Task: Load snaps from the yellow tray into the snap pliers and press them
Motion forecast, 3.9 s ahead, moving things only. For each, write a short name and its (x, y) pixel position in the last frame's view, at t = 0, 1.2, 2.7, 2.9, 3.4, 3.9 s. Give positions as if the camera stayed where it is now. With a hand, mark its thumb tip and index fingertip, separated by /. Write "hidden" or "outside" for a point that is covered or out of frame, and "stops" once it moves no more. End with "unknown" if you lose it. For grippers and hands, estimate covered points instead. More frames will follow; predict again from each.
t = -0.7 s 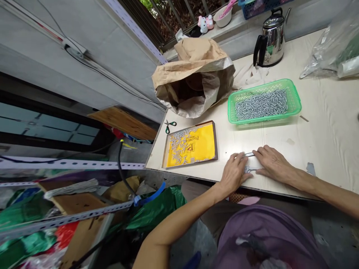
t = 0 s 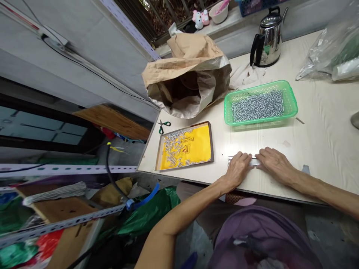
silver metal snap pliers: (253, 161) (236, 167) (243, 165) (243, 168) (244, 169) (253, 165)
left hand: (253, 164)/(252, 157) (181, 148)/(185, 150) (235, 174)/(229, 179) (234, 177)/(230, 181) (236, 176)/(232, 177) (256, 171)/(253, 160)
right hand: (258, 162)/(258, 158) (233, 133)/(229, 131) (256, 172)/(251, 173) (253, 172)/(247, 153) (253, 169)/(245, 155) (259, 164)/(257, 160)

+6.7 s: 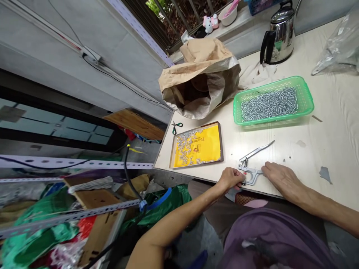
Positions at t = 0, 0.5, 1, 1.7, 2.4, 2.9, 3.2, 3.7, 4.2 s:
silver metal snap pliers: (254, 166) (253, 166) (265, 164) (254, 166) (244, 171) (257, 168) (254, 166) stops
left hand: (245, 178)/(244, 180) (244, 178)/(243, 180) (267, 174)/(267, 157) (280, 192)/(280, 176) (189, 145)/(192, 147) (185, 149)/(189, 150) (233, 168)/(234, 170) (245, 175)/(242, 180) (244, 179)/(241, 183)
right hand: (270, 174)/(264, 175) (265, 170)/(261, 151) (271, 170)/(265, 160) (269, 147)/(269, 149) (243, 133)/(238, 130) (268, 171)/(259, 169) (267, 173)/(268, 180) (275, 176)/(269, 181) (266, 175)/(261, 153)

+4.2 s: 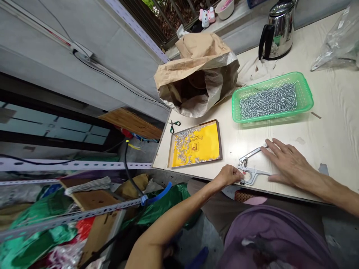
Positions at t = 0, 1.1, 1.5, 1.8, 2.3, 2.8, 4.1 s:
silver metal snap pliers: (253, 165) (263, 162) (255, 164) (255, 162) (249, 167) (254, 165) (251, 165)
left hand: (243, 177)/(240, 181) (265, 166)/(261, 163) (270, 179)/(273, 170) (276, 187)/(277, 182) (186, 148)/(189, 148) (182, 147)/(186, 148) (244, 178)/(244, 181)
right hand: (265, 172)/(260, 151) (272, 160)/(270, 164) (270, 150)/(271, 149) (247, 167)/(247, 170) (237, 154)/(235, 161) (265, 169)/(258, 168) (266, 167)/(265, 171)

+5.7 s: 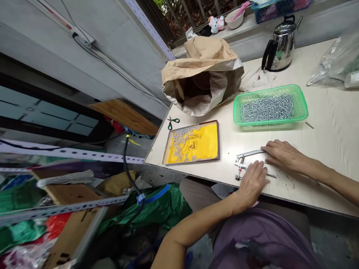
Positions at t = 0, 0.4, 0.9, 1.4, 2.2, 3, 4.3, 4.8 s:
silver metal snap pliers: (251, 164) (250, 162) (241, 167) (245, 166) (250, 164) (249, 165) (250, 164) (247, 163)
left hand: (268, 179)/(268, 169) (276, 189)/(274, 176) (225, 156)/(227, 153) (184, 145)/(187, 146) (239, 173)/(237, 175) (238, 172)/(235, 176) (272, 187)/(271, 175) (266, 204)/(268, 200)
right hand: (265, 156)/(263, 152) (242, 165)/(244, 171) (246, 129)/(242, 128) unknown

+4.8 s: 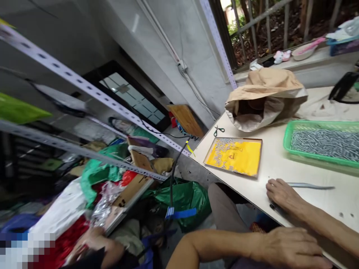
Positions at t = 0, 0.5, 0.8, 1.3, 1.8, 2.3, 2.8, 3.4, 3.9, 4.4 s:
silver metal snap pliers: (292, 197) (291, 200) (290, 197) (290, 196) (290, 197) (290, 197) (288, 200) (289, 201) (302, 202) (303, 199)
left hand: (310, 262)/(314, 258) (223, 161)/(224, 164) (222, 160)/(224, 163) (264, 190)/(264, 191) (270, 195)/(270, 196) (274, 203)/(271, 205) (273, 206)/(270, 209) (273, 205)/(269, 208) (303, 215)/(304, 195) (303, 206)/(303, 196)
right hand: (267, 191)/(265, 197) (323, 177)/(308, 170) (300, 215)/(293, 208) (313, 219)/(300, 216) (315, 219)/(301, 217) (313, 219)/(300, 217) (305, 218)/(300, 185) (307, 214)/(302, 194) (308, 210)/(303, 196) (307, 203)/(306, 197)

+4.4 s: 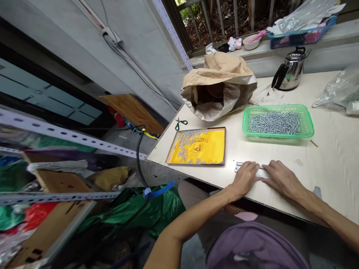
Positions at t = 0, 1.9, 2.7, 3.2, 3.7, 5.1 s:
silver metal snap pliers: (260, 172) (249, 169) (252, 169) (251, 171) (251, 173) (262, 168)
left hand: (261, 177)/(260, 169) (193, 153)/(197, 155) (243, 177)/(241, 180) (242, 181)/(241, 184) (243, 183)/(241, 186) (261, 176)/(261, 167)
right hand: (263, 174)/(262, 170) (253, 179)/(250, 172) (266, 177)/(264, 182) (264, 178)/(261, 179) (263, 180)/(256, 156) (265, 175)/(264, 163)

